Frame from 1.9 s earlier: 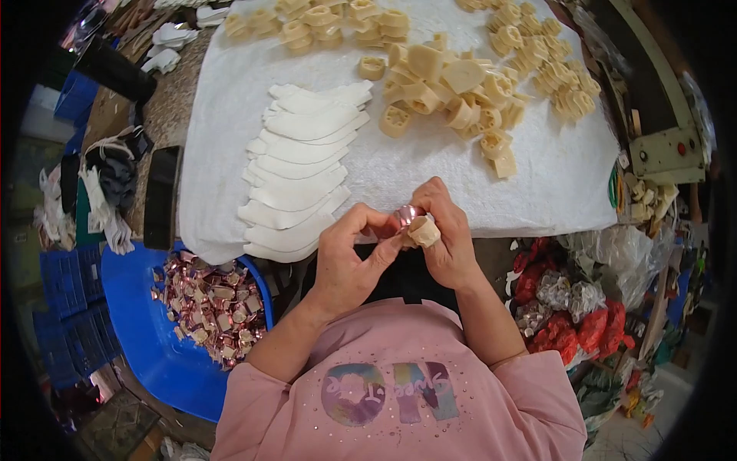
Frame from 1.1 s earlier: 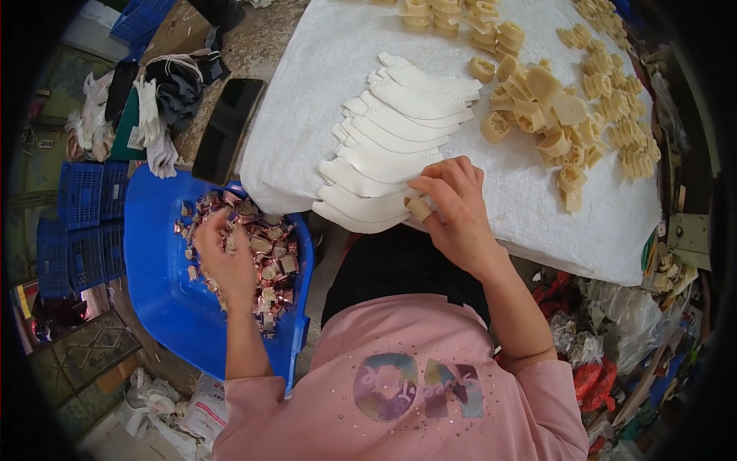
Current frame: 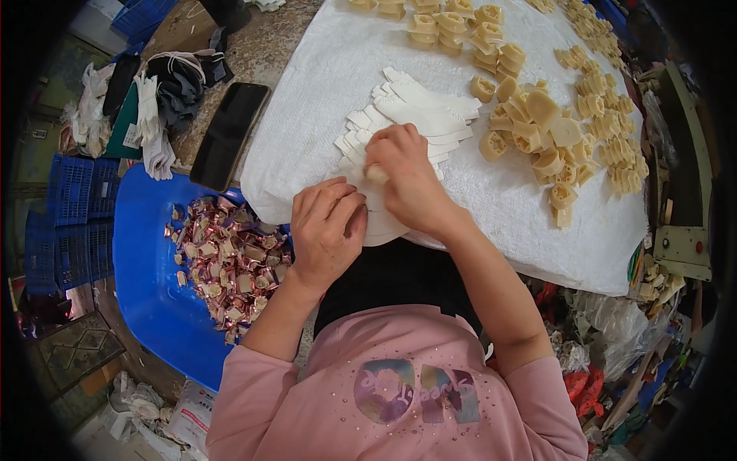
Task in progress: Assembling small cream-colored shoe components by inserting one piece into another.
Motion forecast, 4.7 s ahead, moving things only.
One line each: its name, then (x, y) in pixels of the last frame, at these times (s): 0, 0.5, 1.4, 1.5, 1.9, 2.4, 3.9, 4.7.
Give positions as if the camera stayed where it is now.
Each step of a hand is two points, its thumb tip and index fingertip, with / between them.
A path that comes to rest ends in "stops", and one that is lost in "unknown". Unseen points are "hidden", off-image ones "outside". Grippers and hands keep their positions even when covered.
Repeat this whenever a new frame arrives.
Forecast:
cream plastic heel block: (562, 216) (562, 216) (530, 234) (528, 232) (528, 244) (493, 259) (476, 241) (465, 231)
curved white and metallic pink strip: hidden hidden (456, 223) (455, 222) (458, 216) (475, 228) (468, 245) (466, 244)
left hand: (356, 208)/(358, 198) (433, 231)/(427, 194) (450, 214)/(462, 210) (450, 212)/(461, 207) (450, 210)/(466, 203) (473, 234)/(492, 225) (465, 246)/(473, 228) (463, 244)/(466, 242)
right hand: (382, 174)/(371, 158) (509, 215)/(525, 200) (541, 246)/(546, 220) (537, 246)/(541, 219) (521, 253)/(548, 233) (495, 254)/(524, 253) (479, 254)/(488, 251) (468, 271)/(484, 250)

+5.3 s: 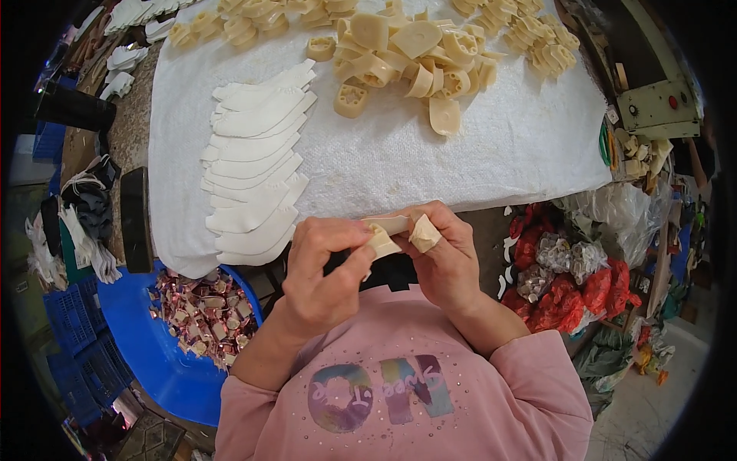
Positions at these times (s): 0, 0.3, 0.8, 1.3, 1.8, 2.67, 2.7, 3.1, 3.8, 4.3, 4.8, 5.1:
cream plastic heel block: (380, 242) (377, 226) (380, 243) (366, 221) (383, 228) (363, 235) (363, 236) (382, 250) (364, 220) (375, 214) (376, 229) (377, 228)
curved white and metallic pink strip: (386, 225) (375, 216) (385, 229) (344, 219) (370, 216) (355, 220) (354, 220) (384, 273) (355, 216) (373, 207) (366, 247) (372, 251)
left hand: (363, 255)/(370, 251) (373, 242)/(374, 242) (372, 254)/(365, 263) (359, 226)/(351, 209) (372, 223)/(365, 216) (356, 231)/(365, 180) (355, 232)/(363, 181) (358, 240)/(366, 181) (352, 220)/(351, 171) (397, 249)/(347, 165) (375, 238)/(373, 199) (390, 236)/(368, 207)
right hand: (421, 223)/(397, 218) (405, 220)/(377, 219) (383, 248)/(367, 207) (392, 216)/(367, 188) (378, 214)/(382, 210) (366, 253)/(362, 208) (363, 249)/(361, 208) (363, 223)/(359, 231) (373, 217)/(352, 192) (370, 214)/(376, 196) (382, 206)/(390, 206) (393, 197)/(381, 206)

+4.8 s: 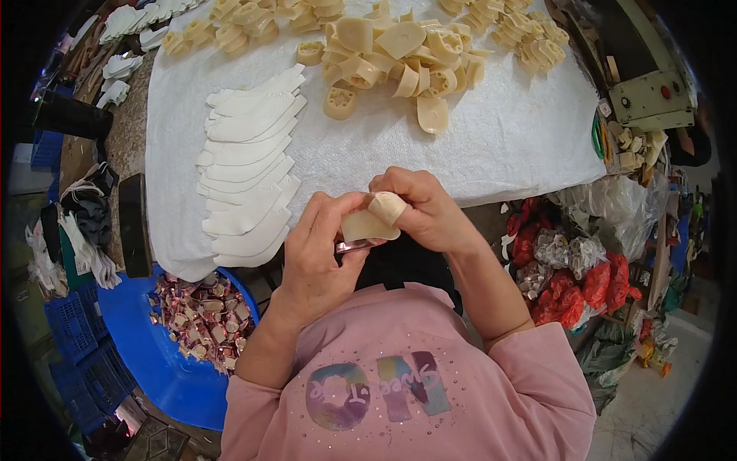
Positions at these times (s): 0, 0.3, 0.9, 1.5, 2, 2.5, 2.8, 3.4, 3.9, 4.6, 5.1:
cream plastic heel block: (366, 227) (368, 227) (362, 220) (348, 221) (294, 231) (167, 317) hidden hidden hidden hidden hidden
curved white and metallic pink strip: (357, 245) (363, 249) (372, 234) (351, 217) (294, 227) (166, 315) hidden hidden hidden hidden hidden
cream plastic heel block: (432, 113) (432, 113) (432, 113) (432, 113) (432, 113) (432, 113) (432, 113) (432, 113) (432, 113) (432, 113) (428, 129)
curved white and metallic pink strip: hidden hidden hidden hidden hidden (236, 220) (236, 220) (236, 220) (229, 211) (271, 211) (316, 191)
left hand: (366, 237)/(362, 198) (381, 234)/(357, 206) (382, 215)/(351, 203) (364, 238)/(353, 227) (289, 244)/(276, 228) (171, 308)/(152, 297) (237, 246)/(211, 215) (241, 244)/(208, 203) (239, 237)/(210, 199) (290, 213)/(304, 190) (299, 193)/(319, 168)
right hand: (371, 204)/(380, 204) (383, 195)/(371, 204) (383, 193)/(357, 189) (372, 223)/(349, 202) (318, 212)/(312, 194) (303, 192)/(293, 185) (292, 196)/(279, 188) (262, 239)/(265, 232) (267, 204)/(260, 194) (330, 215)/(323, 203) (440, 136)/(444, 116)

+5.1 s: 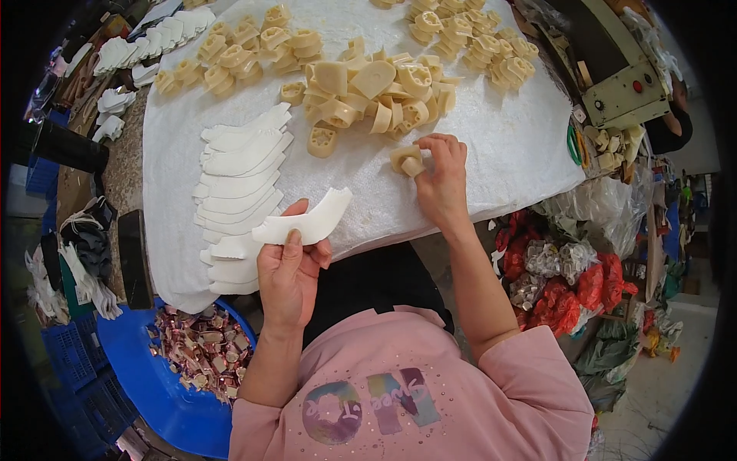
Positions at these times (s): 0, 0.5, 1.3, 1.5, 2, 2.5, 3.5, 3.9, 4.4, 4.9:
cream plastic heel block: (405, 159) (360, 238) (333, 261) (336, 257) (319, 242) (331, 240) (345, 255) (333, 248) (325, 258) (353, 253)
curved white and metallic pink strip: (305, 225) (300, 233) (294, 254) (299, 252) (293, 247) (316, 251) (332, 256) (332, 267) (343, 231) (360, 242)
left hand: (290, 227)/(307, 203) (289, 238)/(311, 216) (302, 257)/(325, 230) (304, 258)/(323, 231) (284, 250)/(298, 234) (317, 254)/(318, 234) (338, 253)/(326, 252) (337, 259)/(330, 260) (325, 270)/(320, 272) (342, 268)/(346, 260)
right hand: (418, 164)/(420, 145) (375, 239)/(374, 217) (350, 253)/(347, 250) (348, 250)/(348, 250) (349, 258)/(338, 254) (354, 258)/(345, 256) (360, 263)/(350, 258) (352, 261)/(343, 252) (368, 244)/(359, 228) (384, 251)/(359, 241)

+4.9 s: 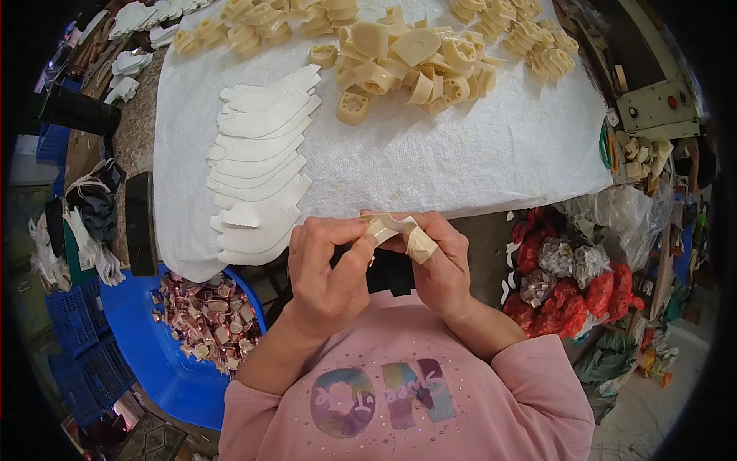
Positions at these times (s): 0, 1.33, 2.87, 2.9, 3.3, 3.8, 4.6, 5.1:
cream plastic heel block: (379, 232) (379, 228) (371, 242) (374, 246) (372, 251) (362, 225) (353, 214) (356, 229)
curved white and metallic pink strip: (389, 220) (369, 213) (363, 222) (367, 226) (361, 221) (354, 216) (340, 201) (351, 216)
left hand: (364, 247)/(371, 239) (367, 225)/(360, 215) (358, 238)/(356, 184) (356, 240)/(360, 184) (355, 244)/(361, 185) (355, 219)/(352, 175) (317, 208)/(333, 154) (346, 227)/(344, 185)
right hand: (413, 232)/(385, 219) (382, 222)/(377, 208) (375, 238)/(369, 206) (377, 236)/(368, 205) (362, 239)/(347, 236) (373, 230)/(347, 197) (385, 216)/(371, 177) (369, 236)/(349, 206)

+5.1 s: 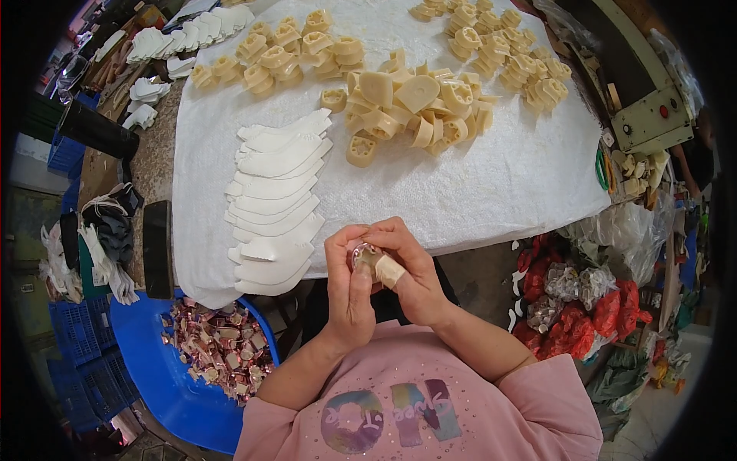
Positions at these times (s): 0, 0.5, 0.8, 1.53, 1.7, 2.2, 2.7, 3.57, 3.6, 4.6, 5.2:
cream plastic heel block: (366, 262) (364, 255) (370, 251) (367, 251) (360, 249) (379, 246) (386, 263) (376, 261) (374, 259) (336, 260) (180, 345)
curved white and metallic pink strip: (362, 250) (354, 239) (360, 241) (354, 239) (350, 235) (377, 241) (378, 280) (385, 276) (384, 276) (336, 255) (179, 342)
left hand: (357, 260)/(356, 222) (304, 242)/(357, 203) (330, 263)/(353, 205) (302, 256)/(340, 199) (297, 256)/(337, 194) (399, 274)/(355, 210) (384, 273)/(388, 234) (390, 255)/(362, 248) (387, 253)/(360, 247) (328, 272)/(319, 260) (182, 335)/(170, 331)
right hand: (378, 268)/(360, 241) (385, 245)/(362, 230) (366, 264)/(360, 229) (377, 253)/(358, 223) (393, 243)/(382, 213) (380, 250)/(379, 240) (391, 243)/(396, 248) (396, 235)/(373, 240) (390, 236)/(371, 237) (352, 268)/(347, 242) (320, 257)/(296, 245)

